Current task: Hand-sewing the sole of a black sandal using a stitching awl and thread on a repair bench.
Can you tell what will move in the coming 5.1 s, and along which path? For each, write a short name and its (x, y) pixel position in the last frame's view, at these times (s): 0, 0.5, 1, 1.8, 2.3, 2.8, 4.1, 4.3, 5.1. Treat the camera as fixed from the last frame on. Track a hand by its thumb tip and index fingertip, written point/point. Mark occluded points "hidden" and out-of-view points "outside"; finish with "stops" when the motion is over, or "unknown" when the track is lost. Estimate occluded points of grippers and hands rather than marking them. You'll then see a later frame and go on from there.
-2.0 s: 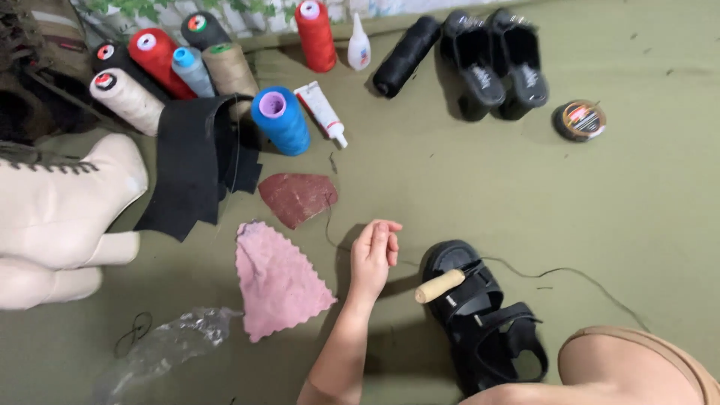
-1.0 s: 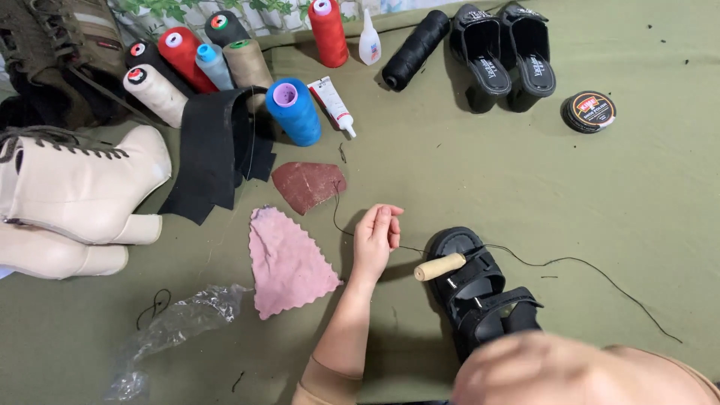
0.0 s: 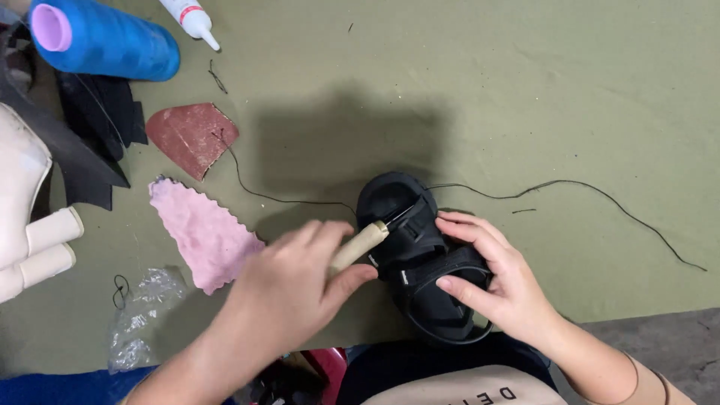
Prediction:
black strappy sandal: (421, 256) (428, 273) (430, 275) (426, 273) (425, 273) (424, 274) (411, 277) (408, 271) (408, 260)
wooden-handled stitching awl: (364, 242) (371, 267) (375, 279) (379, 273) (380, 272) (382, 268) (365, 260) (365, 262) (354, 272)
left hand: (369, 271)/(343, 242) (379, 267)/(356, 272) (384, 270)/(364, 272) (386, 263)/(364, 264) (387, 260)/(367, 259) (390, 258)/(372, 257) (368, 249)/(346, 243) (378, 251)/(349, 250) (370, 259)/(350, 270)
right hand: (441, 280)/(438, 226) (469, 294)/(451, 223) (493, 314)/(448, 224) (483, 310)/(446, 227) (486, 313)/(447, 223) (486, 317)/(449, 223) (437, 272)/(436, 237) (437, 265)/(436, 231) (439, 256)/(436, 222)

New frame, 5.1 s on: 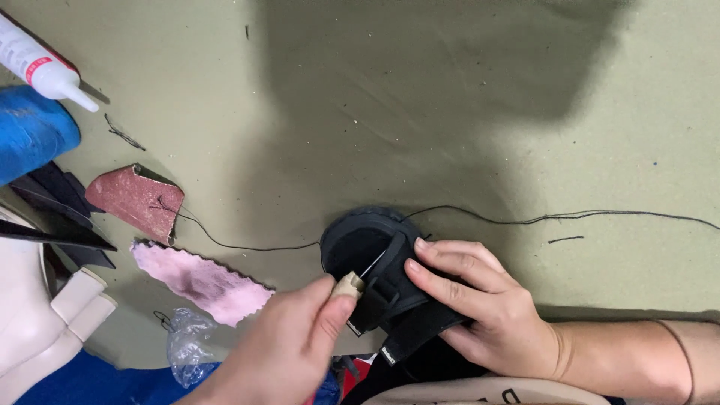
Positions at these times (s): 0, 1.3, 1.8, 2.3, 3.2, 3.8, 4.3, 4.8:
wooden-handled stitching awl: (349, 288) (333, 283) (333, 281) (328, 291) (340, 284) (344, 281) stops
left hand: (348, 302)/(331, 314) (332, 296)/(321, 281) (333, 295)/(322, 279) (326, 314)/(303, 291) (344, 303)/(309, 316) (351, 299)/(312, 304) (350, 294)/(311, 300) (343, 299)/(320, 314)
right hand: (422, 305)/(410, 267) (418, 314)/(401, 286) (417, 313)/(398, 286) (418, 301)/(399, 270) (424, 298)/(403, 263) stops

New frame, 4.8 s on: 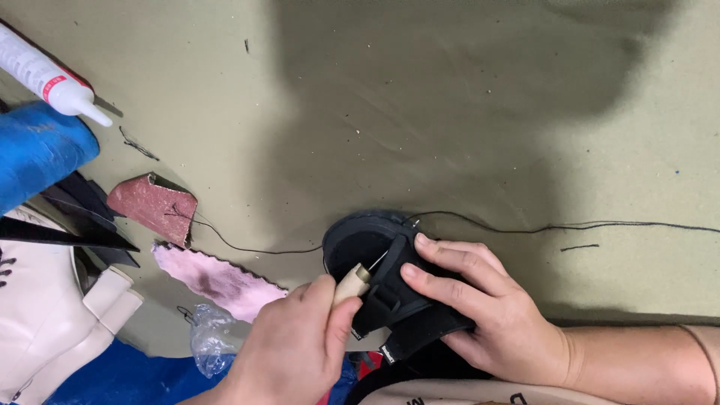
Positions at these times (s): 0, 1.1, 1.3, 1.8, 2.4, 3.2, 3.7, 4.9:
black strappy sandal: (398, 292) (400, 298) (405, 317) (383, 341) (389, 355) (384, 365) (381, 370) (384, 365)
wooden-handled stitching awl: (352, 285) (350, 288) (346, 286) (311, 314) (312, 327) stops
long black thread: (497, 231) (497, 231) (497, 231) (399, 278) (412, 307) (424, 353) (442, 313) (425, 283)
left hand: (352, 305)/(330, 319) (354, 308)/(322, 299) (347, 305)/(325, 304) (329, 329)/(320, 304) (321, 337)/(319, 324) (318, 341)/(314, 334) (317, 344)/(311, 339) (318, 343)/(312, 331)
right hand: (425, 311)/(408, 273) (447, 312)/(405, 282) (447, 337)/(412, 298) (405, 386)/(383, 353) outside outside outside outside

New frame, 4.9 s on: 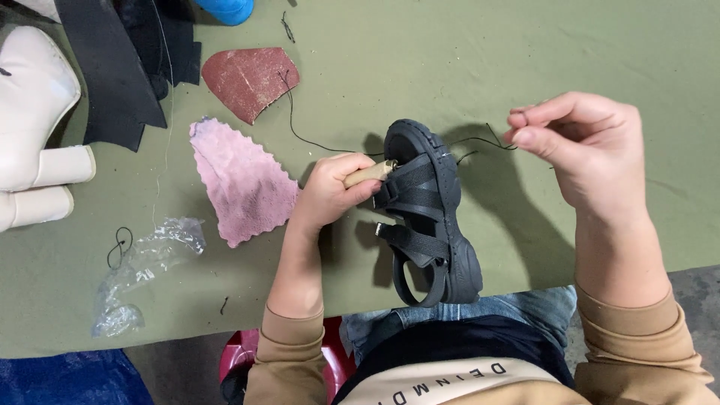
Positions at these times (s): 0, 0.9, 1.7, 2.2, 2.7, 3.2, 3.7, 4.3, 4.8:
wooden-handled stitching awl: (372, 173) (372, 172) (373, 172) (373, 172) (372, 172) (373, 170) (375, 169) (374, 191) (376, 200)
long black thread: (481, 139) (460, 138) (466, 120) (456, 141) (458, 138) (461, 135) (454, 126) (315, 153) (315, 153)
left hand: (379, 182)/(369, 181) (378, 183)/(369, 182) (377, 182)/(370, 181) (377, 182)/(370, 182) (377, 182)/(371, 183) (381, 178)/(374, 177) (381, 178)/(376, 179) (380, 198)/(374, 206) (372, 209)/(377, 229)
right hand: (516, 138)/(524, 121) (458, 160)/(472, 151) (472, 129)/(484, 125) (457, 153)/(466, 147) (459, 152)/(466, 145) (459, 154)/(457, 146) (431, 186)/(452, 148) (426, 216)/(430, 143) (425, 180)/(408, 144)

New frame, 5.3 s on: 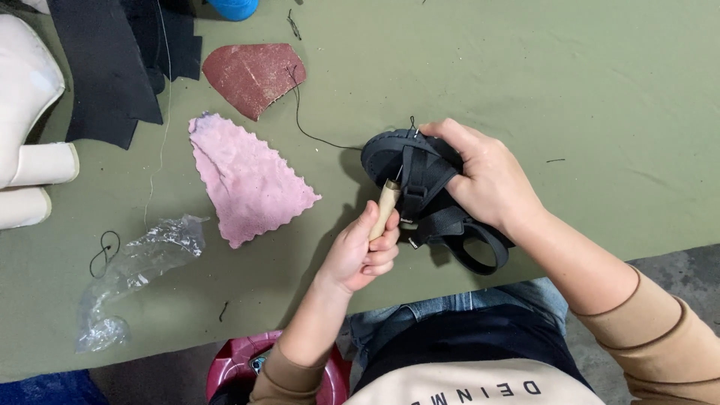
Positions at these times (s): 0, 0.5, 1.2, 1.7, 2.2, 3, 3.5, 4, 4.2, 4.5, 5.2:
black strappy sandal: (433, 194) (434, 197) (431, 200) (435, 206) stops
wooden-handled stitching awl: (387, 202) (383, 201) (380, 207) (386, 219) (382, 212) (383, 206) (385, 218) (383, 213) (381, 212) (384, 223) (382, 217)
left hand: (372, 201)/(393, 225) (388, 215)/(380, 224) (384, 221)/(373, 231) (371, 219)/(393, 241) (391, 225)/(376, 224) (393, 214)/(376, 223) (379, 216)/(394, 236) (384, 218)/(387, 235) (386, 220)/(381, 231) (379, 219)/(391, 237) (386, 224)/(382, 236)
right hand: (431, 163)/(418, 132) (429, 164)/(418, 134) (428, 168)/(411, 137) (428, 172)/(414, 143) (435, 175)/(419, 143) (439, 173)/(419, 140) (429, 173)/(416, 146) (428, 171)/(415, 139) (441, 177)/(427, 121) (451, 181)/(448, 115) (440, 181)/(449, 123)

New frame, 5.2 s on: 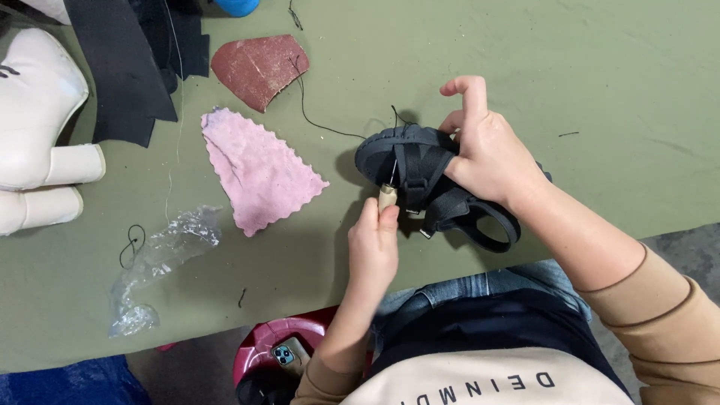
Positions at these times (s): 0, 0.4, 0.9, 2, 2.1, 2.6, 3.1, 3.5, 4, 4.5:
wooden-handled stitching awl: (387, 198) (385, 200) (384, 202) (385, 220) (386, 218) (384, 212) (388, 211) (383, 219) stops
left hand: (390, 204)/(388, 217) (391, 206)/(382, 220) (390, 206)/(384, 219) (369, 209)/(396, 235) (374, 211)/(392, 235) (381, 216)/(393, 232) (387, 215)/(397, 228) (374, 210)/(395, 231) (372, 212)/(394, 235) (375, 218)/(391, 238)
right hand: (441, 157)/(446, 98) (444, 158)/(448, 98) (457, 164)/(449, 97) (457, 169)/(448, 103) (456, 170)/(449, 103) (453, 172)/(447, 105) (453, 170)/(443, 103) (449, 171)/(440, 106) (450, 170)/(441, 109) (439, 170)/(439, 113)

